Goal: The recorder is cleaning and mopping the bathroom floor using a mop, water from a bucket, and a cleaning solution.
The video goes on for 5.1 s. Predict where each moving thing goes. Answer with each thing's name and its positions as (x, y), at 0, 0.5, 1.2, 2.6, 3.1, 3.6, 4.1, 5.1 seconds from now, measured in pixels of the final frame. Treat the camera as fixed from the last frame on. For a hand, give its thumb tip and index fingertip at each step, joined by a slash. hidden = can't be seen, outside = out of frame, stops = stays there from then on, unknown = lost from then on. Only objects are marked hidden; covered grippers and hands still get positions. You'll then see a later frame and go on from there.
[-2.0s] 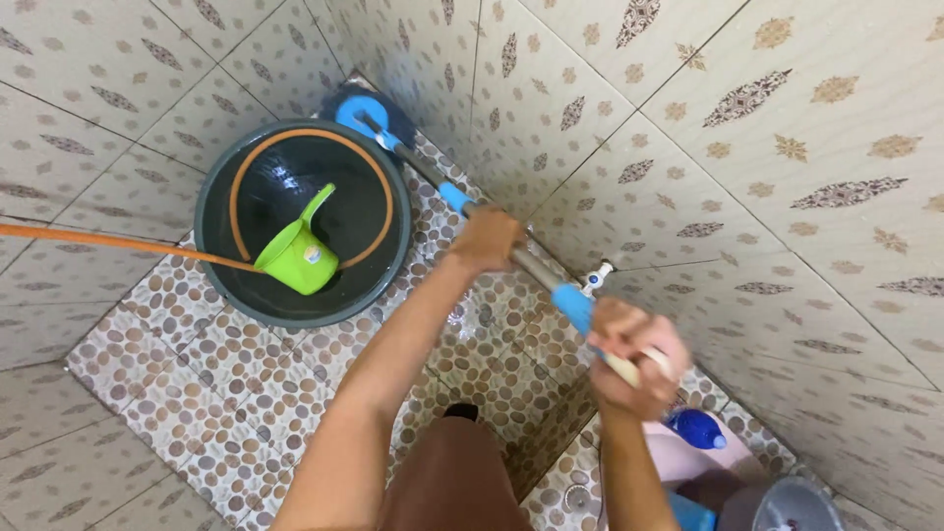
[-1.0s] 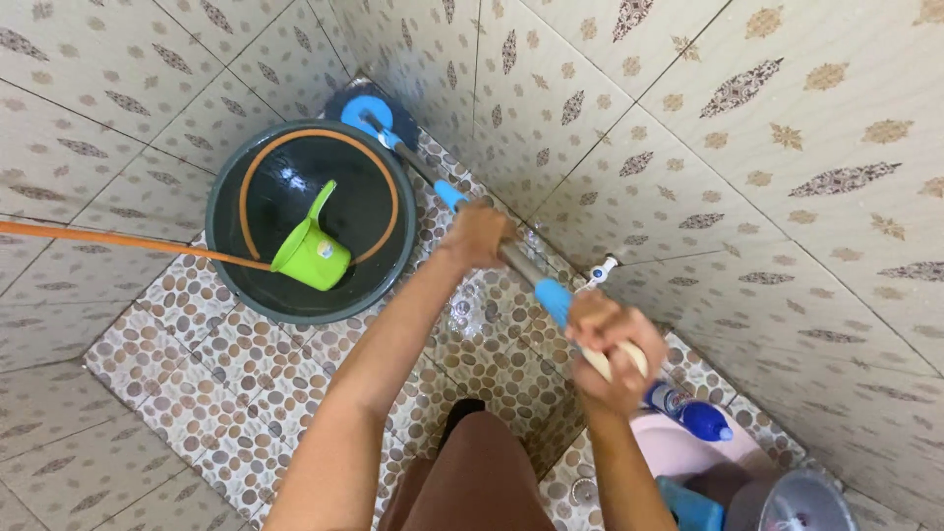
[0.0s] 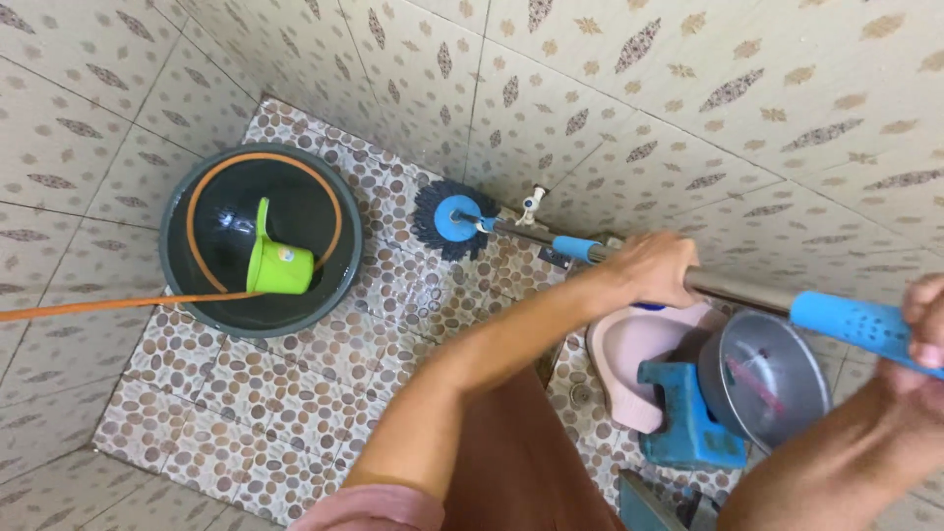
blue spin mop with metal handle: (587, 251) (543, 233) (642, 277) (628, 279) (486, 236) (615, 262) (550, 266) (636, 305)
left hand: (693, 301)/(688, 276) (611, 285)/(597, 263) (708, 332)/(693, 317) (710, 333)/(703, 313) (522, 276)/(520, 263) (684, 312)/(679, 300) (594, 301)/(592, 288) (711, 354)/(708, 341)
right hand: outside outside/(871, 359) outside outside (755, 348)/(715, 336) outside outside/(903, 383) outside

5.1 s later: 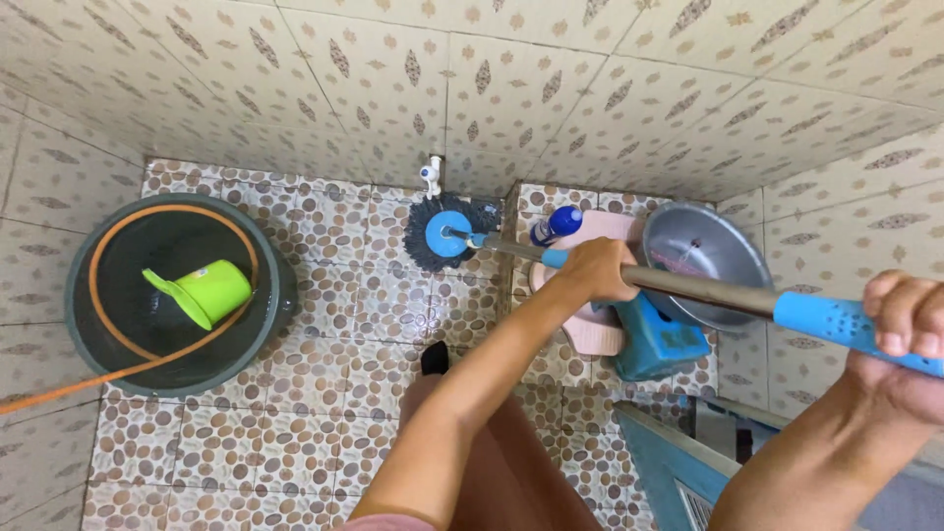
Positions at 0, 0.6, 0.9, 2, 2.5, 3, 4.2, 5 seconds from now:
blue spin mop with metal handle: (552, 257) (409, 244) (508, 247) (420, 243) (569, 231) (579, 253) (499, 258) (599, 250)
left hand: (628, 292)/(627, 280) (473, 268)/(471, 257) (579, 275)/(576, 266) (479, 268)/(472, 262) (640, 270)/(632, 262) (657, 286)/(649, 270) (568, 286)/(556, 278) (665, 285)/(655, 283)
right hand: outside/(930, 357) (657, 298)/(617, 295) (900, 304)/(832, 293) (658, 287)/(621, 289) outside/(905, 344) outside (875, 328)/(823, 300) outside

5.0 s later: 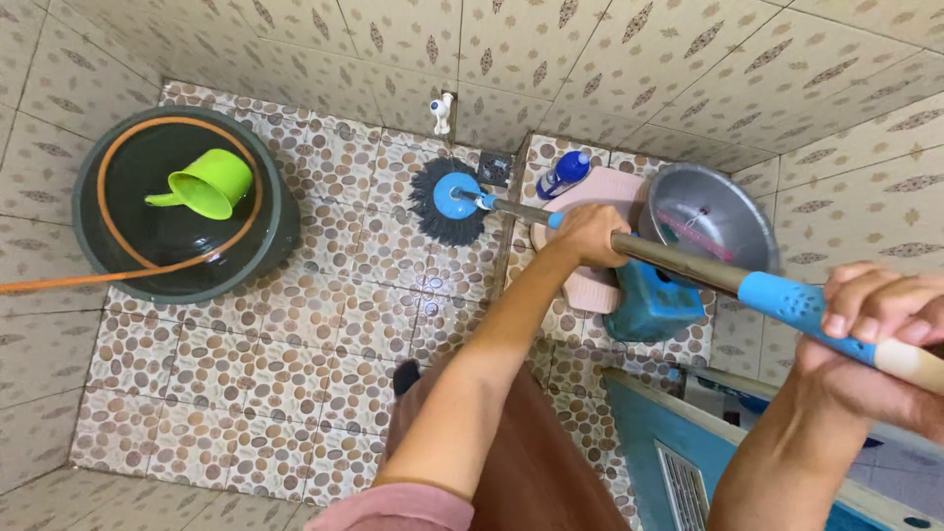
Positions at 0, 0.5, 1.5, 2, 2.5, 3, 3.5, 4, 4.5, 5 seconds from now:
blue spin mop with metal handle: (555, 220) (453, 286) (362, 238) (349, 318) (340, 311) (355, 253) (306, 361) (413, 264) (438, 253) (406, 347)
left hand: (624, 256)/(614, 254) (540, 293)/(526, 279) (460, 256)/(448, 251) (445, 302)/(437, 304) (444, 299)/(436, 297) (459, 256)/(449, 259) (417, 329)/(402, 329) (503, 264)/(494, 270) (510, 254)/(505, 255) (502, 313)/(485, 325)
right hand: outside/(895, 342) (825, 251)/(792, 274) (511, 395)/(506, 356) (652, 236)/(623, 257) (609, 279)/(566, 289) (536, 352)/(512, 332) (529, 280)/(500, 306) (710, 309)/(676, 314) unknown

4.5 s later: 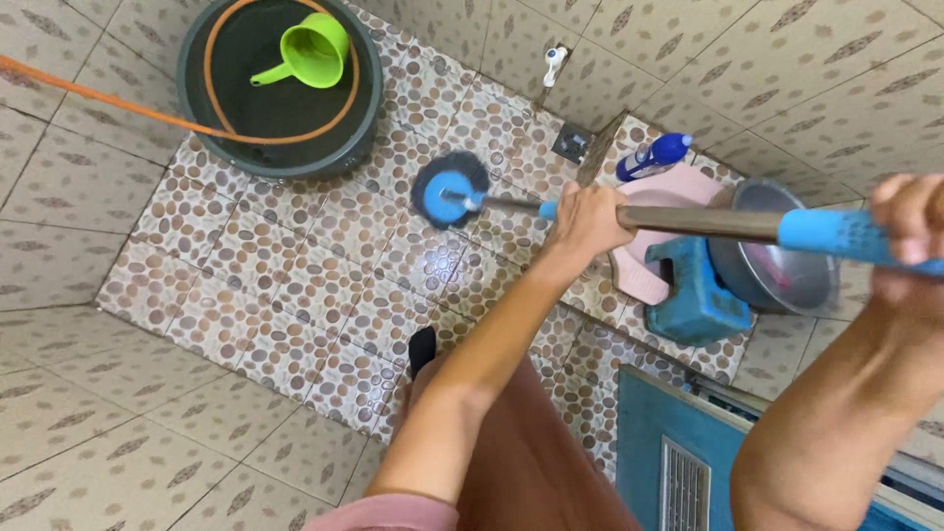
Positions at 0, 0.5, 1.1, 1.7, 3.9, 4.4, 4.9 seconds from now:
blue spin mop with metal handle: (547, 209) (501, 294) (606, 212) (468, 275) (705, 203) (655, 274) (710, 221)
left hand: (625, 227)/(619, 227) (589, 288)/(567, 295) (666, 262)/(649, 256) (558, 284)/(543, 277) (754, 250)/(737, 249) (756, 299)/(744, 297) (798, 277)/(783, 271)

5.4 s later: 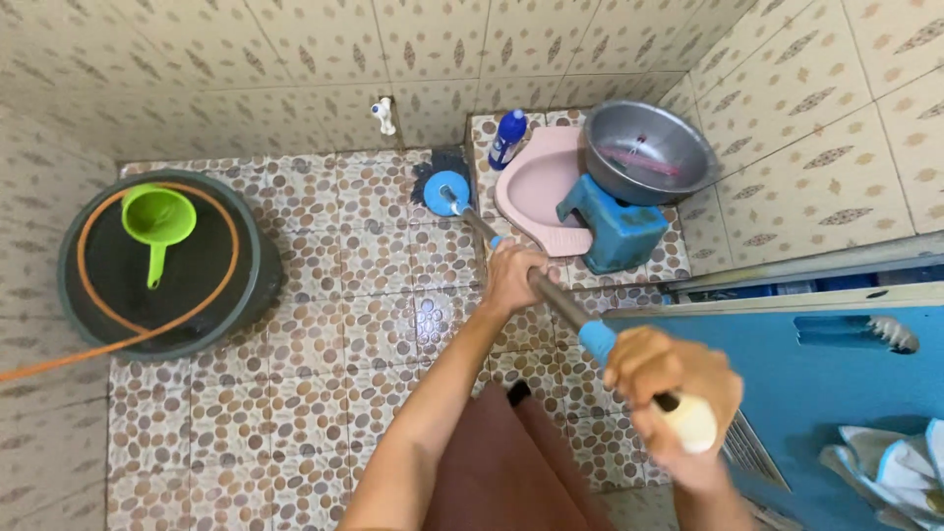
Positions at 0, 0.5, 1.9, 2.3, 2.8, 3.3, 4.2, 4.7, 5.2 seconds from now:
blue spin mop with metal handle: (496, 242) (496, 235) (518, 271) (473, 315) (540, 232) (565, 283) (538, 216) (567, 283) (548, 266)
left hand: (553, 278)/(536, 283) (552, 280)/(543, 274) (601, 261)/(595, 253) (543, 303)/(535, 304) (604, 261)/(601, 249) (647, 293)/(638, 284) (596, 244)/(594, 237) (651, 287)/(646, 276) (617, 269)/(608, 265)
right hand: (636, 412)/(637, 404) (656, 395)/(647, 382) outside/(875, 154) (762, 230)/(733, 248) (841, 292)/(858, 271) (874, 237)/(927, 232) (815, 279)/(854, 260) unknown

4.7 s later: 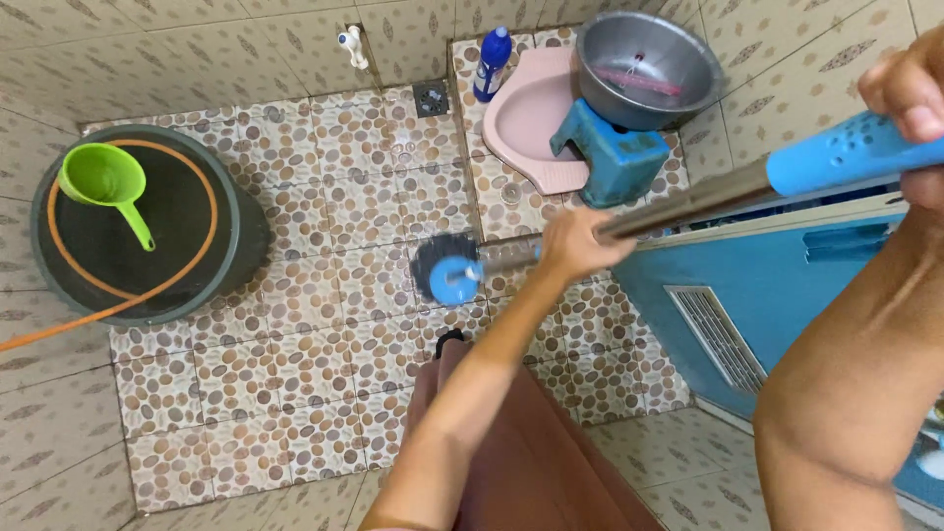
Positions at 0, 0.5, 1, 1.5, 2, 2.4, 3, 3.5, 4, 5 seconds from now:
blue spin mop with metal handle: (537, 251) (503, 239) (469, 201) (455, 314) (492, 253) (499, 179) (434, 311) (445, 277) (459, 213) (391, 260)
left hand: (626, 249)/(620, 237) (588, 233)/(578, 229) (537, 226)/(528, 218) (530, 288)/(521, 294) (572, 240)/(572, 232) (569, 196)/(554, 194) (521, 289)/(510, 286) (547, 266)/(526, 264) (551, 215)/(539, 222) (494, 257)/(481, 260)

